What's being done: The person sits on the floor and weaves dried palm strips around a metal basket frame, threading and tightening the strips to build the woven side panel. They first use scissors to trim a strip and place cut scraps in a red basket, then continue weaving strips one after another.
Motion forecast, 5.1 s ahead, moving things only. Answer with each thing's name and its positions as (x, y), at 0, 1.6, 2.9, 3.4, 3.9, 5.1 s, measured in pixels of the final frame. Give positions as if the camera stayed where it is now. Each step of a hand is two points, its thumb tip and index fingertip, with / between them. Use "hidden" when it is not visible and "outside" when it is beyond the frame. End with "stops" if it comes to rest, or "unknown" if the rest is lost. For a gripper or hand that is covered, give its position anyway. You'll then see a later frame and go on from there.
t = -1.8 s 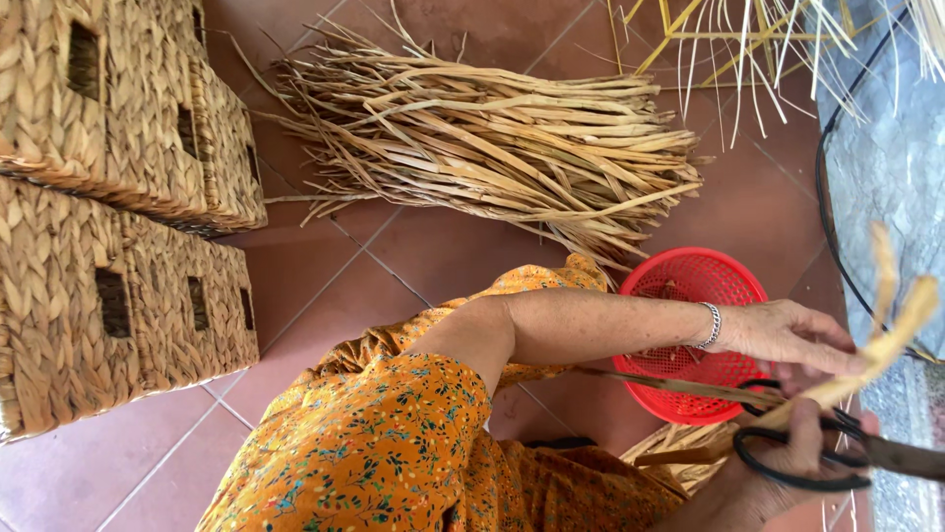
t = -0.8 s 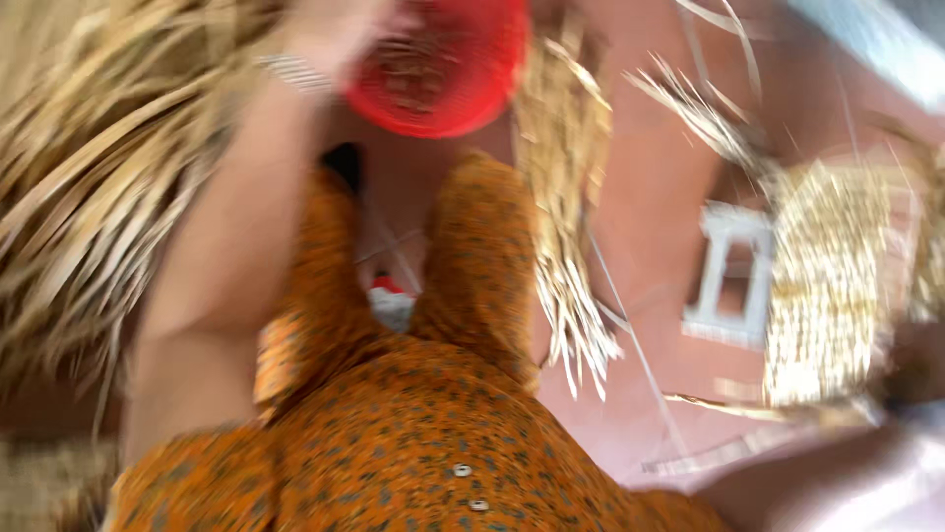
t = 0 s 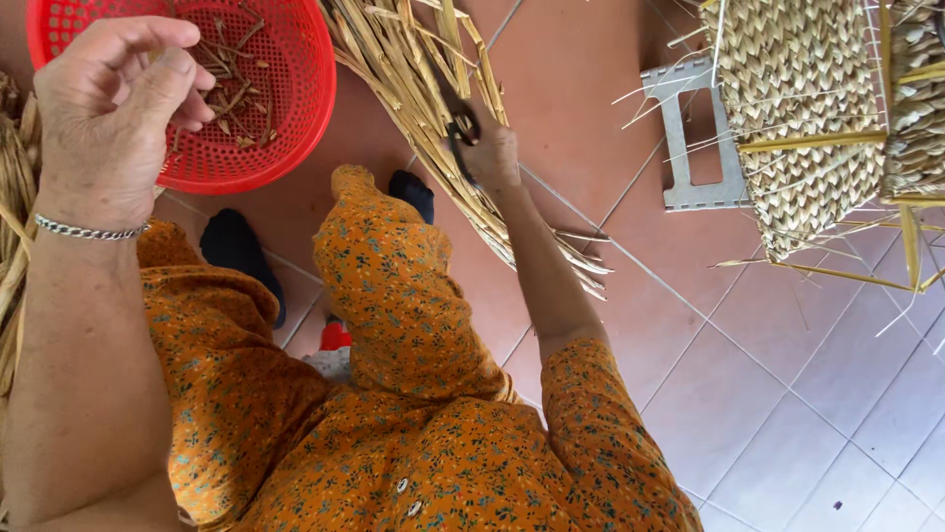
black-handled scissors: (455, 112) (287, 136) stops
small yellow wire basket frame with woven base: (918, 111) (918, 111) outside outside (682, 510) (669, 509)
small bundle of dried palm strips: (436, 126) (436, 126) (436, 126) (436, 126) (436, 126) (439, 173)
left hand: (178, 55)/(184, 46) (236, 78)/(242, 78) unknown
right hand: (438, 133)/(458, 92) (912, 227)/outside outside outside outside (517, 248)/(530, 232)

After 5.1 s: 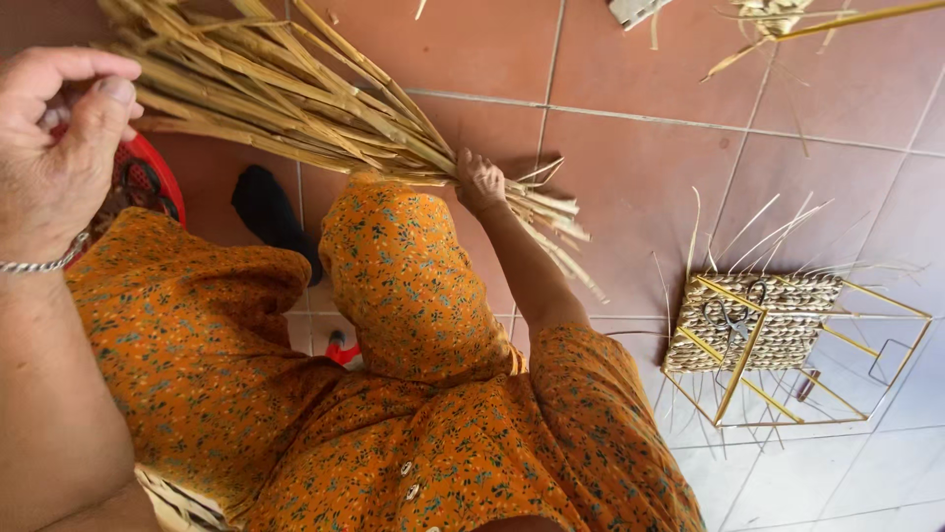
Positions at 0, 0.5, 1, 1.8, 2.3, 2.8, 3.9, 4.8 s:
large yellow wire basket frame with woven base: (775, 15) (775, 15) (775, 15) (775, 15) outside hidden (318, 274) (399, 405)
small bundle of dried palm strips: (347, 126) (544, 202) (582, 297) (580, 316) stops
left hand: (122, 91)/(129, 82) (165, 60)/(177, 57) (189, 93)/(194, 90) outside outside outside unknown
right hand: (456, 167)/(459, 143) (610, 308)/(624, 292) (580, 403)/(631, 386) (720, 60)/(818, 21) (781, 13)/outside outside (753, 110)/(708, 103) (699, 142)/(670, 133)

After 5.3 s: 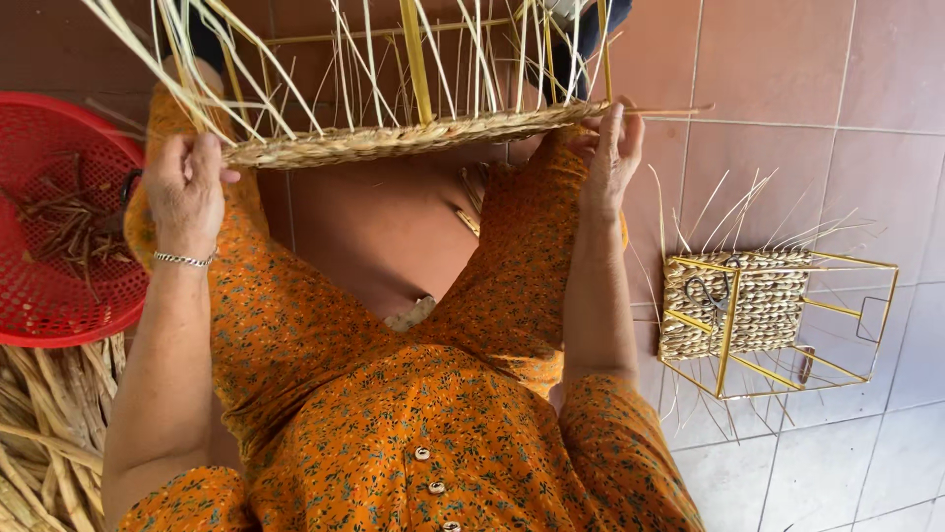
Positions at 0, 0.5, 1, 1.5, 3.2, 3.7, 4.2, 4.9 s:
large yellow wire basket frame with woven base: (413, 115) (440, 128) (443, 129) (441, 136) (389, 133) (384, 138) (372, 139) (421, 73)
small bundle of dried palm strips: (472, 204) (472, 204) (472, 204) (472, 204) (472, 204) (598, 360) (593, 380) (559, 291)
left hand: (217, 128)/(226, 145) (265, 177)/(263, 185) (275, 191)/(269, 201) (268, 187)/(262, 199) (132, 159)/(144, 163) (126, 167)/(131, 165) (158, 151)/(152, 145) (242, 82)/(246, 84)
right hand: (617, 107)/(610, 104) (450, 117)/(453, 105) (449, 18)/(451, 27) unknown

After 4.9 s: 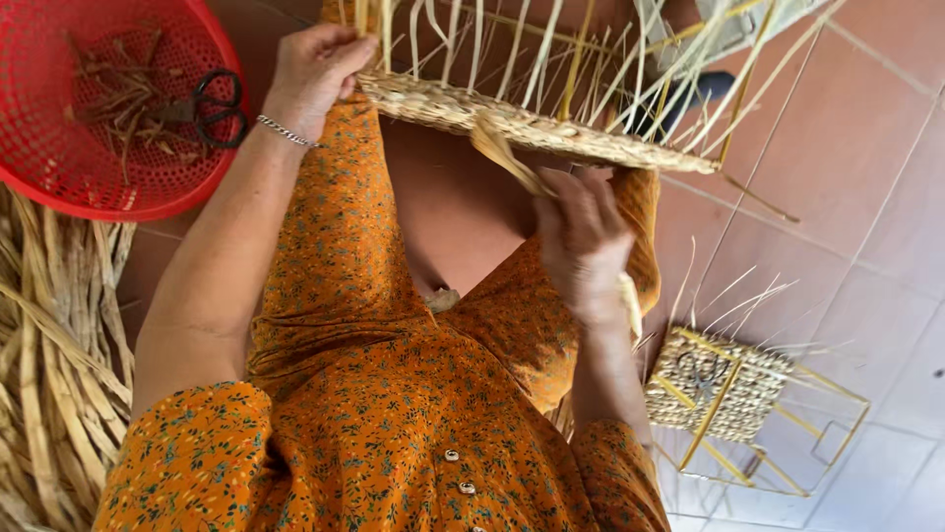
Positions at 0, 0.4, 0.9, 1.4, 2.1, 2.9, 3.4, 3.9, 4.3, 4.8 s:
large yellow wire basket frame with woven base: (546, 106) (555, 82) (560, 70) (554, 83) (550, 84) (553, 76) (557, 85) (558, 90) (558, 92) (551, 74)
long wide dried palm weaving strips: (549, 192) (403, 57) (392, 53) (423, 80) (388, 73) (417, 52) (419, 69) (430, 102) (458, 133) (395, 54)
left hand: (371, 44)/(372, 47) (378, 39)/(390, 39) (381, 31)/(384, 38) (256, 3)/outside (361, 64)/(345, 55) (391, 65)/(383, 45) (398, 70)/(378, 56) (412, 51)/outside (400, 77)/(417, 51) (404, 54)/(394, 40)
right hand: (547, 191)/(552, 177) (417, 79)/(410, 37) (393, 64)/(391, 42) (453, 99)/(456, 86) (422, 88)/(429, 85) (412, 91)/(393, 69) (444, 70)/(440, 65) (444, 126)/(457, 92) (482, 169)/(499, 133) (400, 158)/(396, 134)

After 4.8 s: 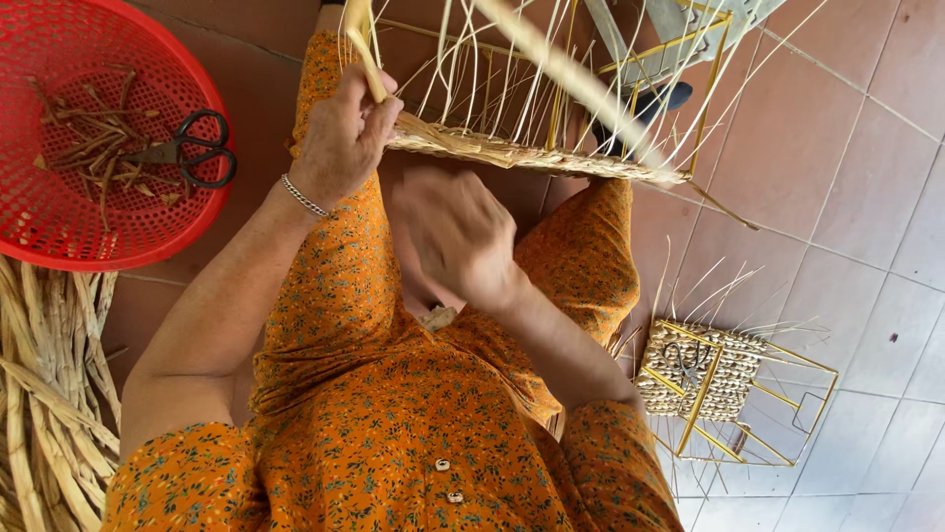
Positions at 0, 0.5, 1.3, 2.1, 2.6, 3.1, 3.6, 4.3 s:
long wide dried palm weaving strips: (387, 100) (388, 100) (435, 118) (460, 178) (442, 138) (433, 139) (460, 157) (434, 112)
left hand: (396, 101)/(385, 88) (388, 101)/(371, 72) (404, 117)/(396, 110) (416, 97)/(402, 90) (410, 138)/(425, 110) (410, 155)/(422, 93) (420, 156)/(434, 121) (420, 105)/(408, 93)
right hand: (409, 204)/(406, 186) (422, 126)/(403, 122) (457, 115)/(456, 116) (470, 208)/(488, 181) (438, 169)/(428, 139) (443, 140)/(441, 95) (470, 172)/(478, 169) (438, 141)/(425, 125)

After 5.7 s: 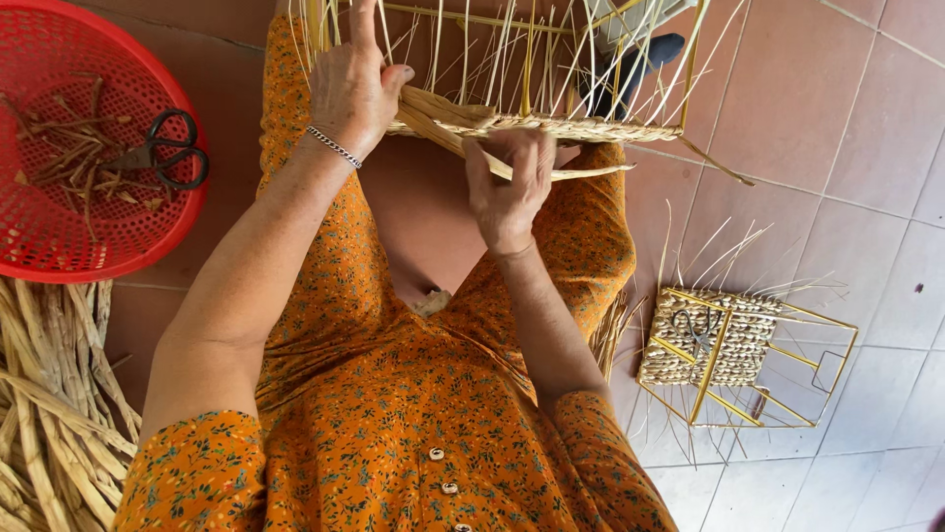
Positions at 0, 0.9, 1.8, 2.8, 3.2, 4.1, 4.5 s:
long wide dried palm weaving strips: (450, 127) (462, 90) (460, 49) (448, 104) (455, 129) (457, 101) (463, 110)
left hand: (408, 62)/outside (342, 58)/(333, 37) (423, 75)/(409, 60) (424, 105)/(414, 100) (433, 73)/(425, 56) (434, 101)/(437, 97) (445, 107)/(447, 92)
right hand: (470, 139)/(489, 139) (490, 80)/(485, 73) (435, 113)/(431, 97) (461, 89)/(493, 96) (474, 130)/(480, 124) (463, 104)/(478, 65) (460, 125)/(456, 111)

